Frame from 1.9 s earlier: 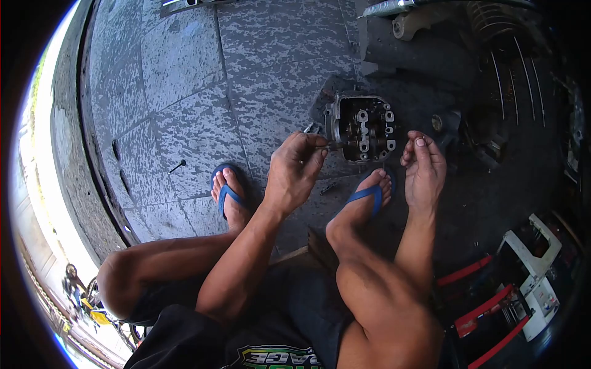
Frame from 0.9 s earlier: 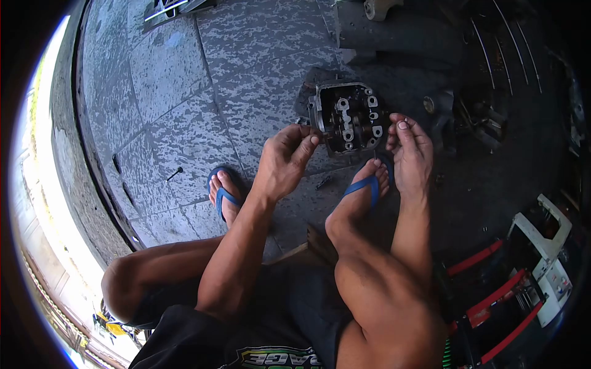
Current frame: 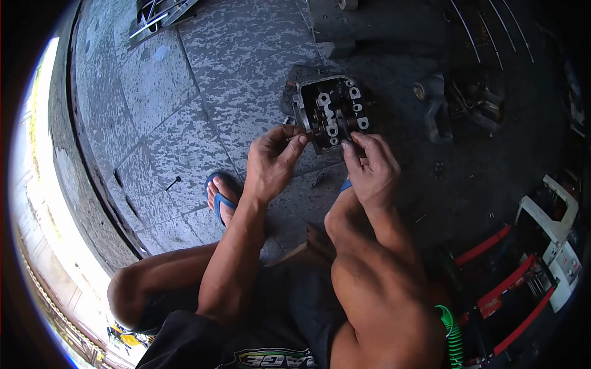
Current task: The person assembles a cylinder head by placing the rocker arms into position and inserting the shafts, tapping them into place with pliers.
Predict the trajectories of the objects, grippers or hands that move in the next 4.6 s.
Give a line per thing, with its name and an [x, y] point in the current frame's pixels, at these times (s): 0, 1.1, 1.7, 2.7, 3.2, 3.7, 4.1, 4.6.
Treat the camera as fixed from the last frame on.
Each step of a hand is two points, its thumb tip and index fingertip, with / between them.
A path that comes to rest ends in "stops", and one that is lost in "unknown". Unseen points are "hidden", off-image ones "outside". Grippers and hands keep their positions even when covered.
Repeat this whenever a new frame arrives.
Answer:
left hand: [304, 136]/[304, 134] [306, 130]/[306, 132] [305, 133]/[302, 130] [301, 141]/[304, 136] [299, 147]/[304, 133] [299, 142]/[305, 132] [298, 132]/[297, 130] [297, 131]/[296, 131]
right hand: [348, 142]/[356, 133] [349, 142]/[357, 134] [348, 142]/[356, 133] [340, 149]/[351, 143] [339, 154]/[351, 147] [342, 147]/[352, 139] [344, 145]/[351, 136] [343, 141]/[351, 133]

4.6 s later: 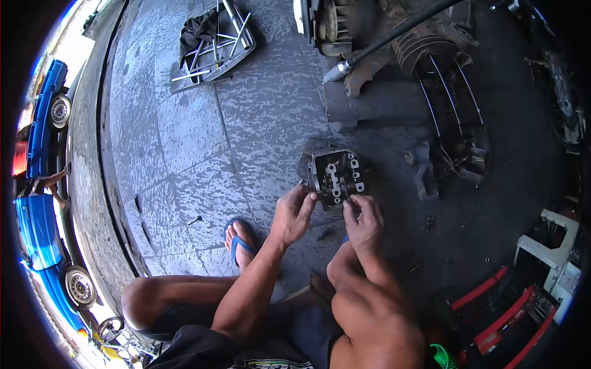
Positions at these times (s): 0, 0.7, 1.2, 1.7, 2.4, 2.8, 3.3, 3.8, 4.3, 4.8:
red-handled pliers: hidden hidden hidden [296, 201] [296, 201] hidden hidden hidden [299, 241] [380, 227]
steel rocker shaft with bolt: hidden [317, 196] [318, 193] [350, 170] stops
left hand: [314, 192]/[313, 192] [314, 193]/[314, 193] [311, 187]/[311, 187] [308, 137]/[309, 131] [289, 191]/[288, 194] [298, 196]/[297, 197] [309, 212]/[306, 207] [297, 230]/[287, 213] [299, 246]/[289, 237] [330, 227]/[322, 210]
right hand: [348, 200]/[355, 194] [350, 200]/[356, 194] [349, 201]/[355, 193] [368, 202]/[369, 199] [371, 165]/[368, 155] [371, 207]/[371, 202] [356, 181]/[357, 174] [347, 221]/[354, 210] [305, 232]/[313, 221] [371, 223]/[362, 208]

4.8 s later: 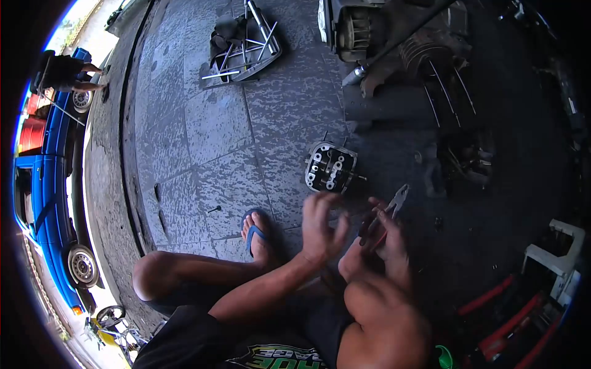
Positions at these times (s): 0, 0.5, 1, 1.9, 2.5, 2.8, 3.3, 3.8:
red-handled pliers: [388, 212] [373, 187] [391, 164] [379, 153] [385, 166] [398, 163] [385, 165] [376, 172]
left hand: [341, 209]/[335, 192] [310, 186]/[316, 187] [329, 180]/[313, 151] [324, 157]/[322, 150] stops
right hand: [379, 211]/[372, 198] [364, 195]/[365, 189] [382, 162]/[377, 162] [368, 154]/[366, 156] [380, 191]/[382, 168] [386, 182]/[390, 160] [380, 191]/[381, 168] [377, 194]/[375, 174]

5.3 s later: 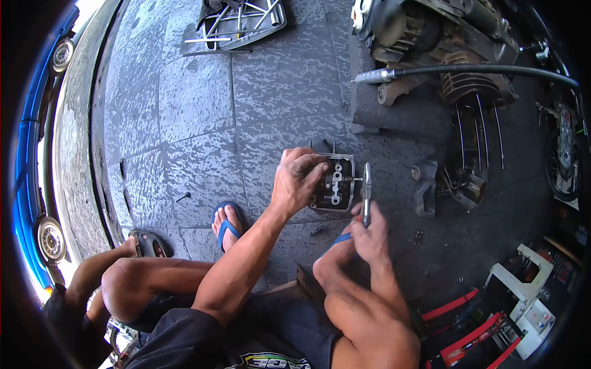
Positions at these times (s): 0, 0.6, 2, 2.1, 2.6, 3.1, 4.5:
red-handled pliers: [367, 192] [382, 169] stops
left hand: [325, 165]/[323, 157] [323, 167]/[322, 156] [304, 174]/[313, 154] [305, 176]/[315, 153] [305, 177]/[312, 157] [298, 182]/[297, 168] [329, 219]/[319, 186]
right hand: [364, 214]/[367, 202] [369, 177]/[366, 172] [380, 198]/[376, 194] [380, 198]/[376, 193] [383, 212]/[379, 207] [348, 186]/[352, 177] [349, 191]/[350, 180]

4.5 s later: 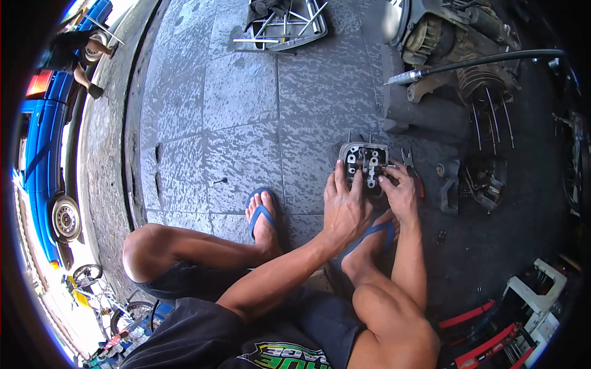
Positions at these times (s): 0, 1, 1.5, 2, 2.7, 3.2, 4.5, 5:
left hand: [363, 198]/[357, 166] [362, 196]/[360, 170] [367, 196]/[360, 174] [339, 194]/[338, 188] [345, 202]/[345, 197] [338, 190]/[338, 186] [345, 160]/[342, 150] [365, 154]/[363, 146]
right hand: [381, 176]/[383, 167] [382, 177]/[383, 168] [382, 177]/[383, 168] [382, 173]/[384, 166] [383, 174]/[384, 167] [383, 176]/[384, 168] [397, 189]/[422, 174] [401, 193]/[400, 188]

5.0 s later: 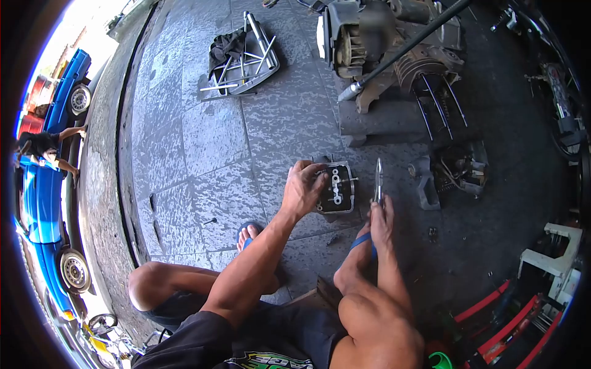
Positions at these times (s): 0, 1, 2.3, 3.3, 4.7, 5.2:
red-handled pliers: [379, 183] [386, 189] [353, 194] [357, 200] [392, 176] [392, 176]
left hand: [324, 173]/[322, 165] [322, 170]/[322, 167] [321, 171]/[322, 167] [313, 174]/[319, 166] [318, 171]/[320, 166] [299, 172]/[301, 170]
right hand: [373, 201]/[372, 197] [374, 205]/[379, 192] [361, 212]/[368, 188] [351, 219]/[365, 190] [348, 180]/[346, 178] [360, 187]/[358, 181]

